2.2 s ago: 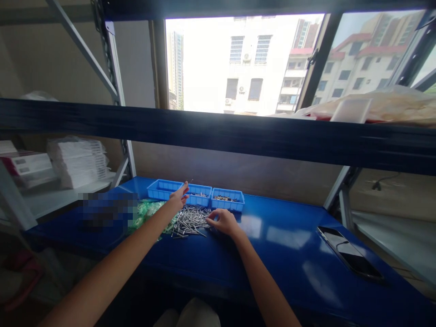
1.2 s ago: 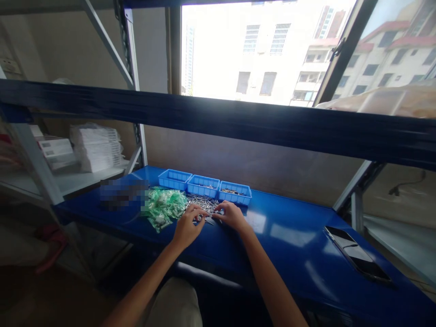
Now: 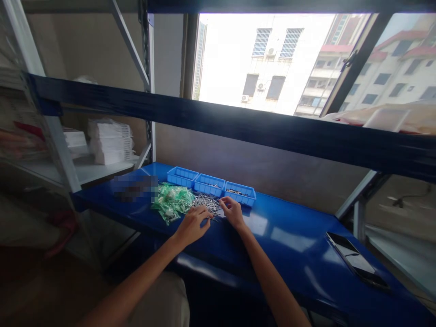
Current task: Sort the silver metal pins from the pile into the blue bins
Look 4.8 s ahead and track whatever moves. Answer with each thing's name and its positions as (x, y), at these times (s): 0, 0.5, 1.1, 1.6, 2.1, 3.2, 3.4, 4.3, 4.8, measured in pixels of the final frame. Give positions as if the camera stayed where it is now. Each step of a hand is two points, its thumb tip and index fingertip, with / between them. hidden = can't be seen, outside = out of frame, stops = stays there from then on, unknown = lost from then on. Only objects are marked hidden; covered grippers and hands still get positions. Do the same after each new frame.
silver metal pin: (219, 201) (219, 200) (219, 201) (217, 202) (216, 201) (215, 201) (218, 200) (217, 198) (213, 179)
left hand: (208, 219)/(214, 219) (218, 202)/(216, 202) (220, 209)/(219, 209) (219, 208)/(218, 209) (214, 203)/(214, 201) (216, 207)/(216, 207) (215, 202)/(214, 201) (214, 200)/(212, 200) (213, 179)/(212, 181)
right hand: (220, 200)/(220, 202) (227, 196)/(222, 197) (221, 199)/(217, 200) (220, 200)/(217, 203) (220, 202)/(216, 204) (219, 203)/(216, 205) (222, 199)/(220, 201) (222, 198)/(221, 200) (214, 213)/(215, 214)

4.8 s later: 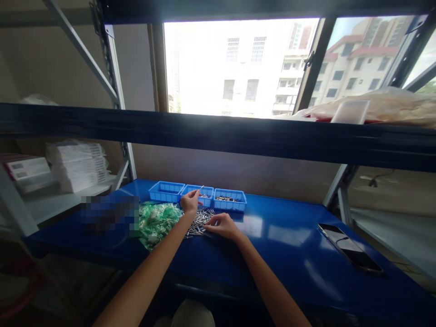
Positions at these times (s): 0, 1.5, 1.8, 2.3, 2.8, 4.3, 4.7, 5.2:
left hand: (199, 190)/(200, 191) (204, 217)/(204, 219) (205, 215)/(207, 209) (208, 215)/(210, 211) (206, 214)/(206, 215) (208, 217)/(206, 217) (209, 217)/(208, 216) (207, 214)/(205, 212)
right hand: (205, 228)/(206, 228) (214, 220)/(214, 218) (215, 213)/(215, 208) (211, 214)/(211, 207) (208, 216)/(209, 207) (212, 210)/(212, 212) stops

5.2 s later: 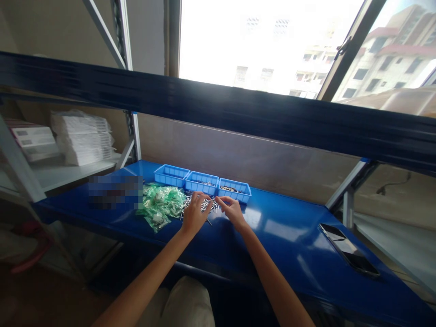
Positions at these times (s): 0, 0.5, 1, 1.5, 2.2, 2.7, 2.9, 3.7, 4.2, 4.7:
silver metal pin: (213, 199) (213, 200) (204, 197) (204, 177) hidden hidden hidden hidden hidden hidden
left hand: (212, 202)/(210, 199) (212, 204)/(210, 204) (205, 197)/(203, 196) (206, 176)/(205, 176) (204, 198)/(207, 193) (210, 199)/(209, 195) (209, 199)/(206, 202) (208, 198)/(206, 200) (213, 206)/(211, 206) (212, 205)/(212, 203)
right hand: (216, 199)/(215, 201) (217, 197)/(216, 200) (215, 205)/(216, 207) (209, 220)/(210, 214) (214, 217)/(214, 217) (215, 202)/(214, 204) (214, 203)/(213, 205) (217, 201)/(216, 201) (215, 200)/(212, 201) (215, 199)/(212, 199)

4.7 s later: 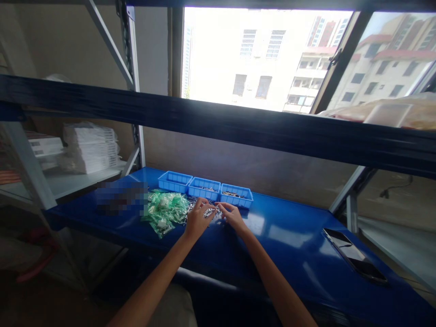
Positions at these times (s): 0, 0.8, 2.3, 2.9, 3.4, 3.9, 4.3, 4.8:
silver metal pin: (215, 206) (217, 207) (213, 205) (216, 205) (217, 206) (217, 206) (214, 204) (207, 176)
left hand: (215, 210)/(215, 209) (219, 215)/(219, 213) (210, 203)/(207, 204) (216, 210)/(215, 210) (220, 215)/(219, 211) (218, 213)/(218, 209) (211, 204)/(209, 203) (209, 178)/(206, 175)
right hand: (217, 204)/(214, 205) (219, 203)/(215, 203) (217, 206)/(217, 211) (221, 204)/(219, 207) (220, 206)/(216, 207) (222, 202)/(217, 206) (219, 204)/(216, 209) (217, 215)/(218, 210)

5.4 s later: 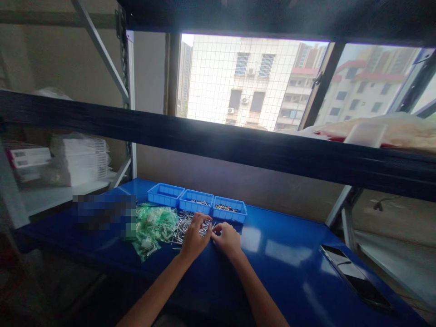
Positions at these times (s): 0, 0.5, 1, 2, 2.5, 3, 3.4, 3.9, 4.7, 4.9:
silver metal pin: (212, 227) (208, 220) (212, 220) (212, 222) (212, 221) (212, 221) (211, 220) (209, 220) stops
left hand: (210, 225)/(213, 221) (208, 221)/(208, 212) (210, 222)/(210, 222) (213, 228)/(212, 225) (210, 224)/(210, 220) (211, 225)/(210, 222) (212, 226)/(212, 222) (209, 222)/(208, 220) (213, 225)/(211, 225) (209, 221)/(208, 219)
right hand: (213, 231)/(214, 233) (207, 222)/(207, 226) (214, 216)/(214, 223) (213, 216)/(213, 221) (211, 217)/(209, 224) (215, 215)/(215, 219) (211, 217)/(207, 222) (210, 219)/(205, 227) (212, 217)/(211, 222) (212, 217)/(210, 223)

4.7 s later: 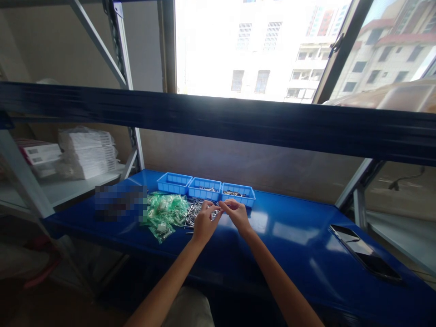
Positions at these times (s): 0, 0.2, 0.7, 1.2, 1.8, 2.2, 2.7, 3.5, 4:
silver metal pin: (219, 206) (218, 203) (211, 197) hidden hidden hidden hidden hidden hidden
left hand: (222, 210)/(220, 210) (218, 206)/(217, 204) (214, 197)/(213, 195) (216, 202)/(215, 192) (198, 230)/(200, 227) (209, 221)/(211, 223) (212, 206)/(214, 204) (223, 218)/(229, 218) (214, 209)/(215, 208)
right hand: (221, 203)/(221, 207) (221, 202)/(220, 208) (217, 214)/(218, 212) (215, 217)/(216, 213) (219, 215)/(216, 212) (219, 213)/(217, 211) (220, 209)/(216, 203) (221, 208)/(218, 210) (214, 212)/(214, 212)

